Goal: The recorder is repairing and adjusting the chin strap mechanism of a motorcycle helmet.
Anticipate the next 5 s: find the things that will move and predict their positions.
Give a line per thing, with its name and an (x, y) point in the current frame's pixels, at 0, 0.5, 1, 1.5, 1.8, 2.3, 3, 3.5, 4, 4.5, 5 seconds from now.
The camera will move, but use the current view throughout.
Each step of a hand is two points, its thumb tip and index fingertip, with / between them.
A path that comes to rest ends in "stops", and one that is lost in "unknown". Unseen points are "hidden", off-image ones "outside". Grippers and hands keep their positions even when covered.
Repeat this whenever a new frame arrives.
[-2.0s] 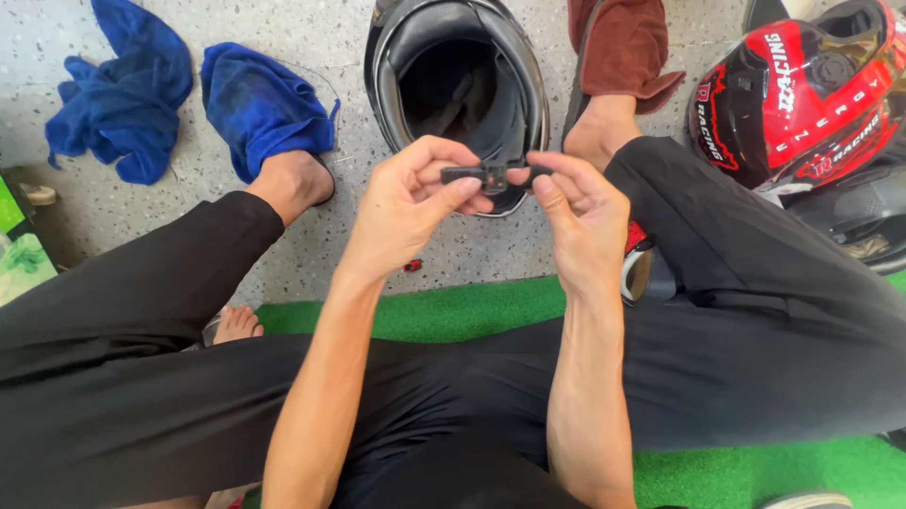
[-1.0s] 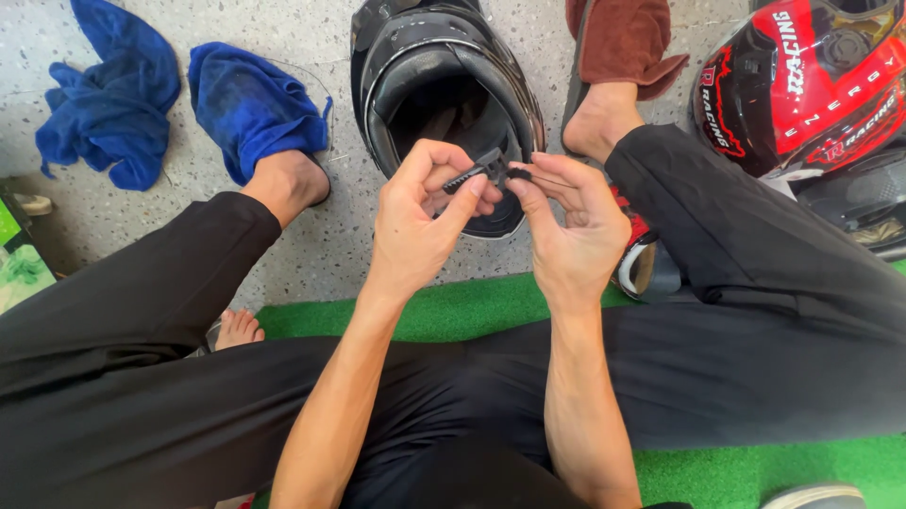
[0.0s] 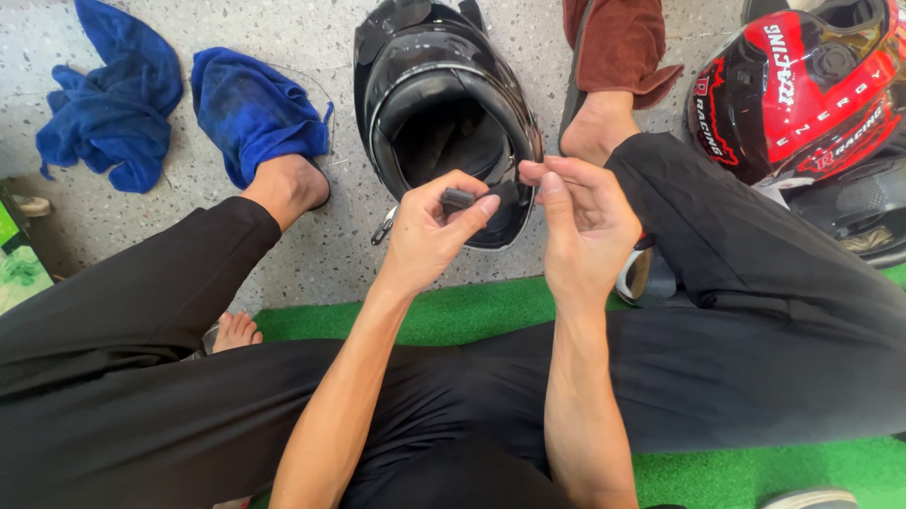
black ratchet buckle tongue: (464, 199) (462, 200) (459, 194) (467, 256) (454, 254) (439, 253) stops
small metal thread snips: (384, 228) (384, 228) (384, 228) (384, 228) (384, 228) (384, 228) (427, 248) (457, 262) (496, 201) (502, 194) (506, 192)
left hand: (493, 203)/(487, 204) (491, 201)/(489, 202) (487, 195)/(486, 187) (480, 270)/(470, 259) (449, 262)/(451, 257) (384, 234)/(365, 224) (389, 231)/(390, 221) (447, 262)/(440, 266) (503, 216)/(491, 178) (512, 205)/(502, 173) (509, 203)/(499, 173)
right hand: (547, 176)/(549, 161) (599, 163)/(612, 144) (495, 228)/(497, 203) (580, 166)/(579, 157) (600, 158)/(592, 154) (585, 166)/(602, 135) (571, 167)/(588, 131) (581, 162)/(585, 139) (543, 174)/(560, 117) (532, 174)/(559, 119) (527, 181)/(556, 123)

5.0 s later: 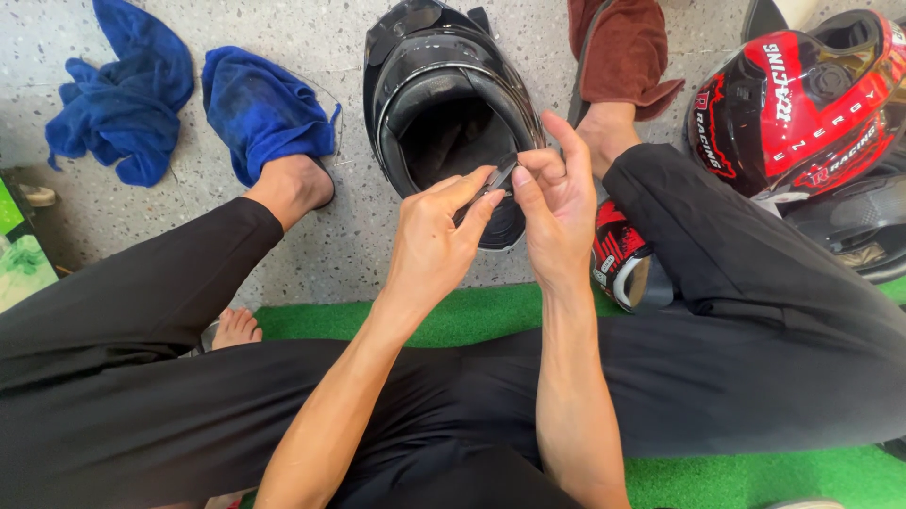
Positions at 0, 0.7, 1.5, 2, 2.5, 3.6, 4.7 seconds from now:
black motorcycle helmet with chin strap: (454, 116) (453, 114) (456, 121) (449, 117) (434, 112) (453, 116) (442, 111)
small metal thread snips: (495, 182) (490, 181) (466, 200) (479, 217) (534, 205) (429, 273) (400, 242)
left hand: (499, 195)/(490, 165) (498, 196)/(489, 166) (469, 210)/(461, 182) (480, 231)/(471, 203) (533, 222)/(528, 188) (428, 279)/(423, 266) (400, 253)/(387, 254)
right hand: (518, 174)/(549, 118) (510, 177)/(543, 126) (517, 188)/(514, 177) (544, 177)/(544, 167) (631, 179)/(636, 165) (679, 188)/(704, 165) (467, 163)/(463, 148)

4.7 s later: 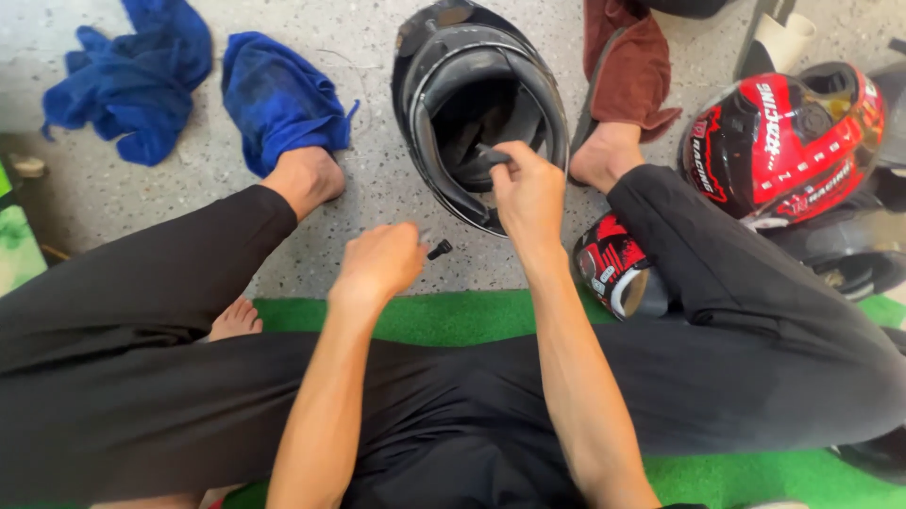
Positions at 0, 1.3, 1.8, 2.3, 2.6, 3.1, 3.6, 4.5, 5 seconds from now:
black motorcycle helmet with chin strap: (480, 113) (528, 120) (526, 119) (528, 117) (527, 116) stops
small metal thread snips: (423, 236) (555, 158) (556, 164) (555, 163) (556, 161) (554, 161) (553, 161) (537, 153) (538, 173)
left hand: (424, 247)/(408, 247) (569, 172)/(581, 127) (569, 182)/(577, 142) (564, 176)/(576, 144) (567, 179)/(578, 135) (562, 178)/(577, 139) (560, 178)/(578, 137) (548, 169)/(559, 129) (549, 190)/(557, 147)
right hand: (496, 165)/(494, 150) (586, 160)/(575, 166) (586, 162)/(574, 160) (584, 162)/(571, 163) (578, 165)/(564, 163) (574, 167)/(560, 167) (568, 169)/(556, 172) (563, 168)/(553, 166) (562, 165)/(549, 159)

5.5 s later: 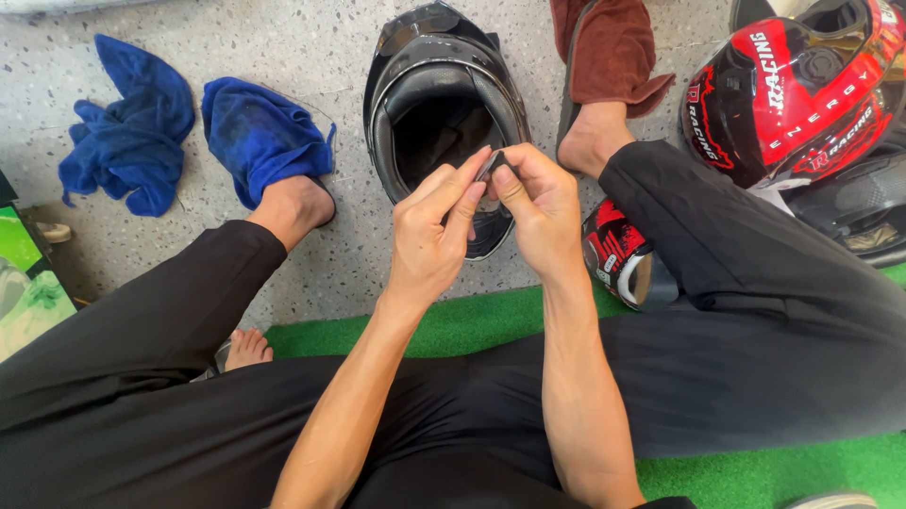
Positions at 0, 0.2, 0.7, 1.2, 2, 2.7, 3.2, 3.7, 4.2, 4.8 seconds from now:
black motorcycle helmet with chin strap: (446, 120) (446, 120) (447, 120) (448, 121) (457, 148) (459, 147) (458, 129) (439, 122) stops
black ratchet buckle tongue: hidden hidden hidden hidden (441, 262) hidden hidden (478, 156) (473, 146) (475, 158)
small metal thread snips: (484, 170) (470, 162) (486, 175) (484, 177) (409, 244) (384, 226) stops
left hand: (482, 186)/(489, 148) (466, 181)/(471, 138) (484, 194)/(483, 146) (475, 196)/(482, 150) (408, 248)/(399, 240) (442, 265)/(444, 255) (480, 188)/(492, 182) (465, 148)/(485, 133) (478, 154)/(482, 124) (487, 165)/(481, 140)
right hand: (495, 169)/(487, 168) (502, 166)/(493, 168) (496, 175)/(488, 177) (496, 179)/(486, 181) (589, 162)/(572, 176) (543, 151)/(540, 142) (528, 160)/(525, 154) (503, 168)/(499, 147) (513, 157)/(507, 149) (511, 161)/(520, 151)

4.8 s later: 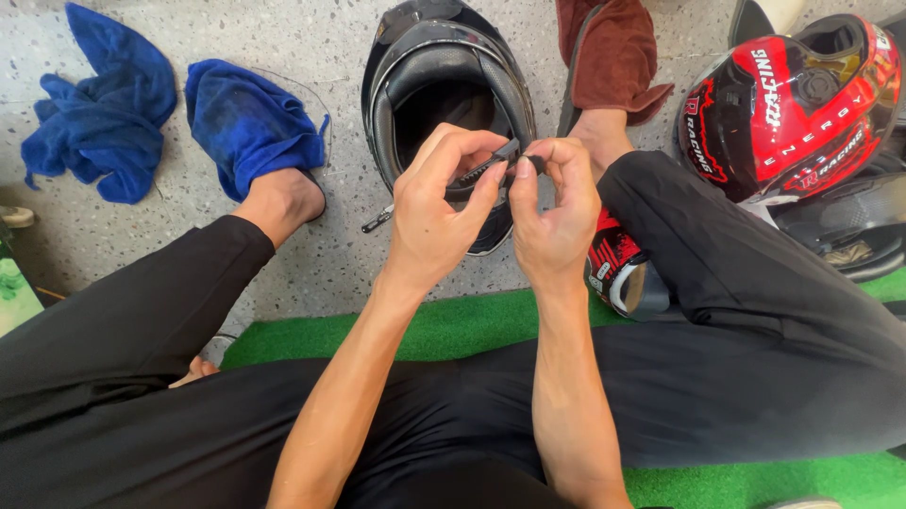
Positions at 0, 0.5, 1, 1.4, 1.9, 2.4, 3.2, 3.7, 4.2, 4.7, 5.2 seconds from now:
black ratchet buckle tongue: (490, 161) (489, 161) (492, 162) (488, 154) (482, 150) (486, 153) (492, 158) (502, 158) (508, 162) (503, 187) (518, 207)
left hand: (500, 168)/(496, 142) (500, 170)/(494, 142) (500, 172)/(496, 149) (488, 161)/(487, 142) (482, 158)/(487, 140) (485, 163)/(487, 145) (469, 145)/(512, 147) (489, 162)/(512, 147) (498, 171)/(514, 152) (488, 170)/(497, 154) (497, 193)/(501, 168)
right hand: (521, 164)/(531, 154) (514, 166)/(527, 151) (517, 173)/(528, 159) (534, 163)/(542, 144) (524, 164)/(532, 148) (525, 165)/(541, 155) (519, 166)/(533, 157) (518, 171)/(534, 164) (517, 167)/(533, 160) (517, 172)/(526, 161) (519, 182)/(527, 173)

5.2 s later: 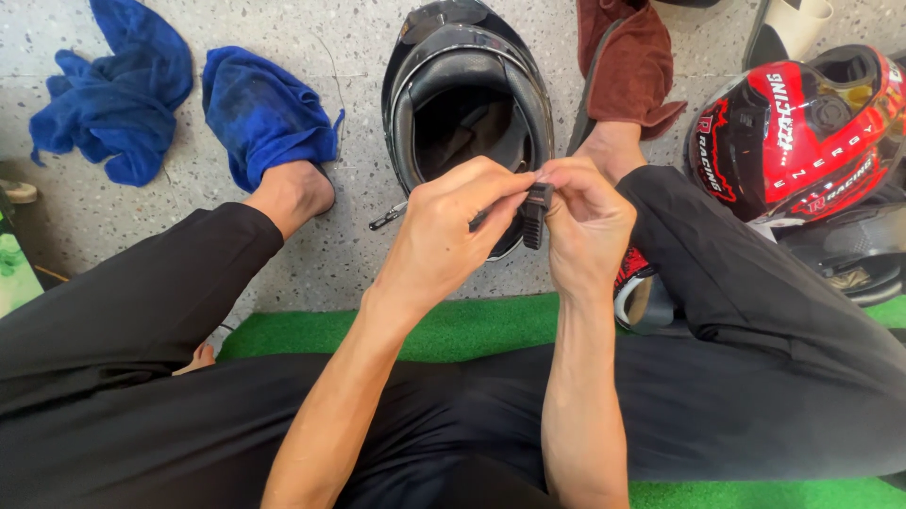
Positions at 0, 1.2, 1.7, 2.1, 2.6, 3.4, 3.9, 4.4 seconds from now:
black ratchet buckle tongue: (535, 213) (521, 201) (541, 206) (533, 207) (521, 210) (486, 225) (502, 211) (508, 196)
left hand: (519, 199)/(525, 175) (505, 194)/(518, 168) (518, 200)/(524, 175) (507, 195)/(519, 168) (500, 194)/(514, 171) (458, 207)/(457, 204) (478, 203)/(471, 191) (475, 191)/(468, 176)
right hand: (537, 189)/(545, 180) (528, 192)/(531, 177) (532, 185)/(537, 176) (532, 188)/(531, 173) (524, 194)/(529, 171) (494, 211)/(490, 191) (503, 197)/(503, 175) (529, 176)/(515, 168)

